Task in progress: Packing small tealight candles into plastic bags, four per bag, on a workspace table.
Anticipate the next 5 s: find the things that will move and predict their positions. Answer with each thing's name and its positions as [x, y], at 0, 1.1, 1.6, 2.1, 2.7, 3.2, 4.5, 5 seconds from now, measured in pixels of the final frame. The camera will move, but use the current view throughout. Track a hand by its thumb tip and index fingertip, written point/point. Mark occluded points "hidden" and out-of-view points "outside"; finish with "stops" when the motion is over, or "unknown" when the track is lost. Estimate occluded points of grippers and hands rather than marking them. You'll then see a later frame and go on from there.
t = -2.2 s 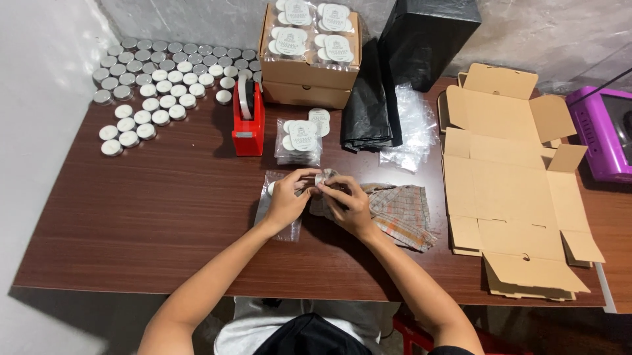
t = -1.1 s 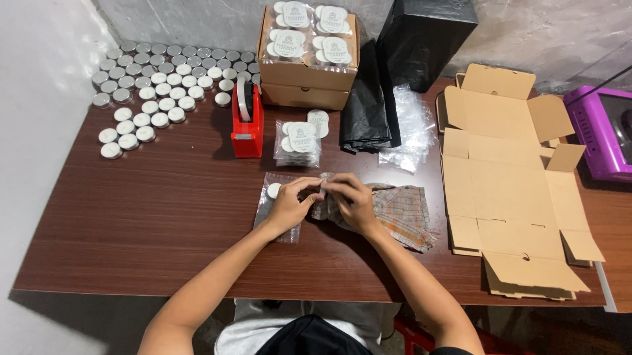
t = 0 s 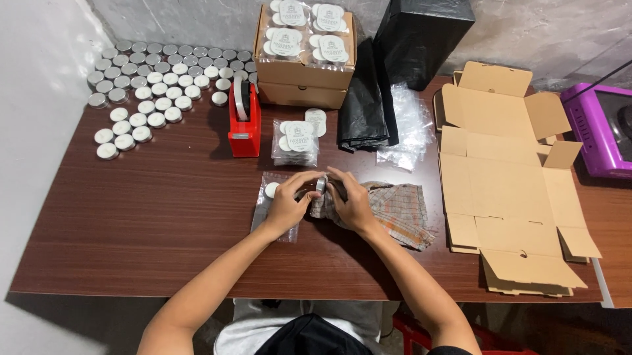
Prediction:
right hand: [329, 184]/[328, 168] [329, 184]/[327, 176] [329, 182]/[325, 176] [326, 187]/[320, 184] [326, 189]/[325, 183] [328, 180]/[323, 177] [319, 192]/[317, 188] [323, 191]/[323, 179]

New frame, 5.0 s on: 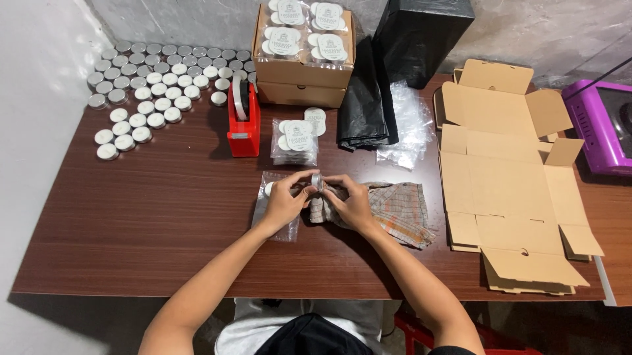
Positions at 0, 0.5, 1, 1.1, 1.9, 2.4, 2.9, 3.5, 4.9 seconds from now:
white tealight candle in metal cup: [316, 181] [319, 182] [319, 184] [318, 184] [319, 184] [317, 184] [316, 183] [321, 184] [288, 225]
left hand: [326, 187]/[323, 171] [320, 190]/[317, 174] [321, 190]/[318, 174] [321, 191]/[318, 173] [322, 193]/[316, 173] [321, 190]/[319, 170] [320, 186]/[318, 169] [321, 193]/[323, 175] [265, 237]/[264, 231]
right hand: [323, 190]/[323, 178] [318, 193]/[326, 175] [318, 195]/[322, 188] [319, 196]/[323, 190] [319, 194]/[319, 175] [324, 192]/[322, 175] [326, 189]/[324, 185] [325, 189]/[318, 186] [293, 231]/[292, 228]

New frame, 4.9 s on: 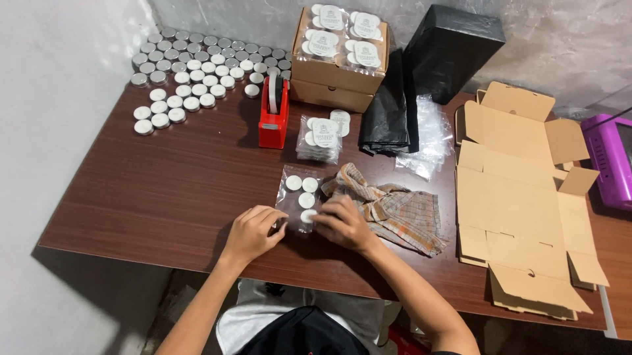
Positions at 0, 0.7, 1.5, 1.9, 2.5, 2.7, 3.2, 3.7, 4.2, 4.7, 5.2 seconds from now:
white tealight candle in metal cup: [308, 216] [293, 209] [292, 196] stops
white printed paper label: [340, 122] [340, 122] [340, 122] [340, 122] [340, 122] [340, 121] [354, 113] [313, 201] [317, 201] [298, 233] [303, 211]
left hand: [285, 224]/[284, 218] [289, 221]/[287, 218] [289, 226]/[290, 219] [292, 227]/[300, 213] [294, 225]/[295, 218] [294, 224]/[294, 220] [298, 230]/[297, 220] [291, 205]/[302, 205] [302, 224]/[299, 202] [287, 223]/[284, 223] [289, 219]/[286, 219]
right hand: [314, 221]/[313, 218] [299, 221]/[297, 217] [344, 174]/[343, 169] [352, 139]/[350, 130] [346, 139]/[345, 134] [346, 138]/[346, 135] [374, 117]/[372, 116] [325, 193]/[324, 193] [317, 212]/[318, 210] [307, 244]/[307, 242] [306, 229]/[308, 230]

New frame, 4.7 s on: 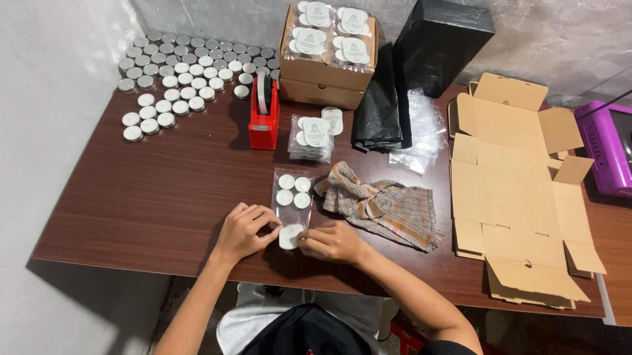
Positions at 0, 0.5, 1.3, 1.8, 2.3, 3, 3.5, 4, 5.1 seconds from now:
clear plastic bag of tealights: [292, 199] [293, 197] [289, 193] [289, 194] [289, 194] [289, 196] [290, 200] [298, 209] [313, 195]
white printed paper label: [291, 236] [296, 213] [294, 196] [290, 188] [292, 184] [290, 185] [290, 190] hidden hidden
left hand: [281, 226]/[278, 225] [282, 222]/[279, 222] [288, 228]/[284, 223] [289, 230]/[286, 225] [287, 230]/[284, 224] [286, 228]/[284, 222] [272, 226]/[278, 221] [279, 200]/[280, 197] [301, 180]/[300, 176]
right hand: [301, 246]/[301, 244] [299, 231]/[302, 232] [299, 213]/[306, 208] [303, 212]/[304, 209] [295, 223]/[295, 199] [293, 224]/[291, 199] [313, 215]/[311, 211] [323, 202]/[325, 201] [336, 186]/[335, 182]

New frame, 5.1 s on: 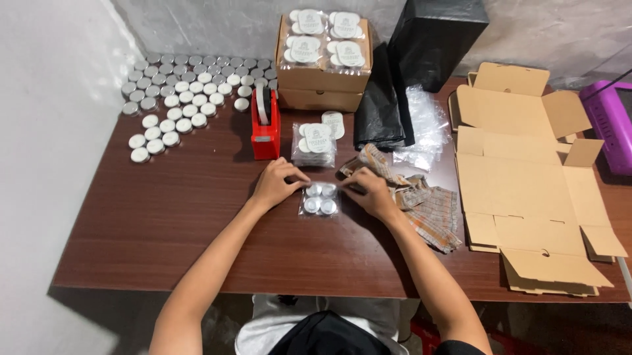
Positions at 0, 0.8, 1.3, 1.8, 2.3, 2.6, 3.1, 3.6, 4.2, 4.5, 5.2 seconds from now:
left hand: [307, 185]/[306, 182] [304, 198]/[305, 195] [298, 194]/[305, 188] [309, 200]/[308, 191] [306, 187]/[307, 184] [306, 190]/[307, 187] [309, 198]/[307, 194] [311, 208]/[310, 195] [312, 202]/[314, 196] [313, 197]/[316, 195] [312, 195]/[316, 192]
right hand: [342, 189]/[341, 184] [331, 209]/[329, 196] [331, 205]/[326, 191] [331, 204]/[329, 198] [330, 203]/[332, 196] [330, 202]/[337, 192] [327, 214]/[326, 193] [329, 210]/[327, 193] [328, 208]/[326, 195] stops

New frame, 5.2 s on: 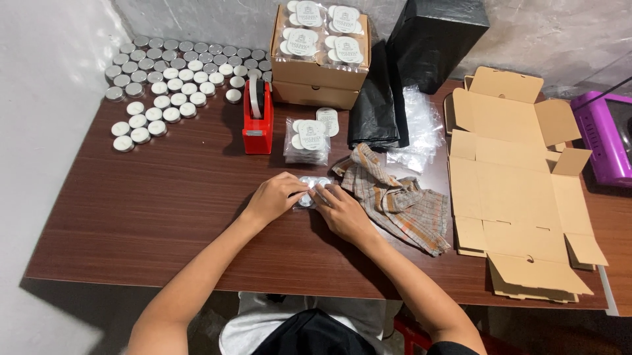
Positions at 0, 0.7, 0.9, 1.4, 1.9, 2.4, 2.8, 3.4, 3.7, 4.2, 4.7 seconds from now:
piece of clear tape: hidden hidden hidden hidden [255, 127] [254, 137] [256, 144] [257, 153] [298, 181] [308, 187] hidden
left hand: [303, 194]/[307, 191] [300, 199]/[295, 196] [287, 175]/[284, 181] [250, 127]/[250, 129] [253, 125]/[247, 126] [250, 141]/[250, 138] [253, 146]/[252, 145] [255, 156]/[255, 153] [291, 182]/[294, 179] [304, 192]/[306, 182] [308, 195]/[298, 170]
right hand: [316, 207]/[314, 197] [314, 208]/[314, 190] [312, 208]/[311, 190] [312, 208]/[306, 191] [312, 208]/[305, 190] [312, 208]/[304, 190] [313, 208]/[305, 191] [313, 207]/[310, 181] [312, 208]/[318, 173] [313, 209]/[318, 174] [314, 210]/[310, 186]

